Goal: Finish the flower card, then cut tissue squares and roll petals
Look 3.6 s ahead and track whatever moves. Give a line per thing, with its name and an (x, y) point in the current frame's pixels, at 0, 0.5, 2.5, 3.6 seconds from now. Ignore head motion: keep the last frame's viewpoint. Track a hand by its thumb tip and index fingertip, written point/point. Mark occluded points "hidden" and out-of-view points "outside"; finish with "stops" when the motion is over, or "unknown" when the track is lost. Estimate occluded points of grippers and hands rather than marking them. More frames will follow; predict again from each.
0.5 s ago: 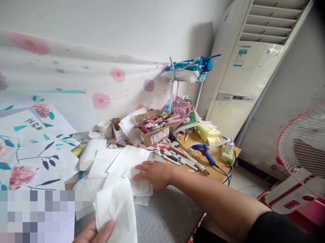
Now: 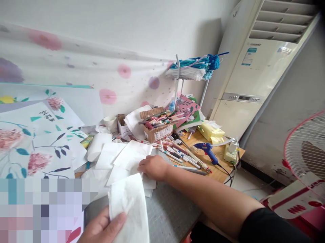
white tissue sheet: (109, 155) (109, 155) (133, 182) (127, 179)
white tissue sheet: (132, 158) (139, 167) (164, 163) (154, 160)
right hand: (144, 172)/(140, 172) (152, 176)/(146, 165) (150, 187)/(145, 185) (147, 178)/(143, 175)

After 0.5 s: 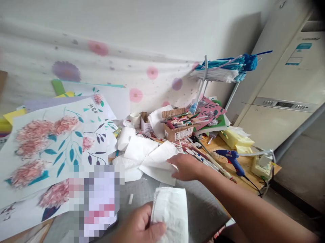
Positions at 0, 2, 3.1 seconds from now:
folded white tissue stack: hidden (178, 234) (171, 239)
white tissue sheet: (138, 150) (155, 173) (150, 170)
white tissue sheet: (161, 161) (186, 162) (176, 157)
right hand: (173, 172)/(167, 161) (169, 181)/(165, 179) (168, 173)/(164, 169)

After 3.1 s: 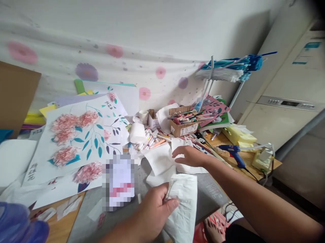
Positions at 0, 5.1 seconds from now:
blue hot glue gun: (234, 153) (234, 145)
right hand: (176, 161)/(172, 158) (234, 149)/(236, 148)

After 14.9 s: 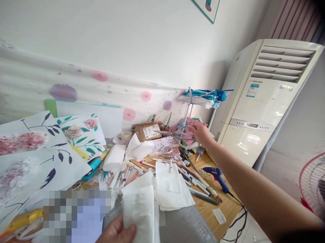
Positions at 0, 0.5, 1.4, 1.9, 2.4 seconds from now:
folded white tissue stack: hidden (138, 230) (120, 201) (117, 199) (117, 202)
large silver scissors: (183, 134) (158, 223) (199, 219) outside hidden
right hand: (188, 127)/(188, 132) (159, 197)/(158, 199) (201, 227)/(181, 217) outside unknown

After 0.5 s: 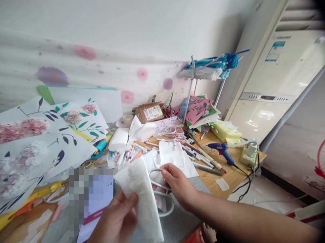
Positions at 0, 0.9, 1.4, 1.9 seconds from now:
folded white tissue stack: (140, 196) (123, 174) (120, 173) (120, 175)
large silver scissors: (160, 190) (198, 186) (177, 236) hidden
left hand: (142, 191)/(141, 172) (124, 176)/(124, 170) (118, 177)/(126, 171) (120, 179)/(129, 171)
right hand: (160, 169)/(160, 171) (200, 193)/(180, 185) outside unknown

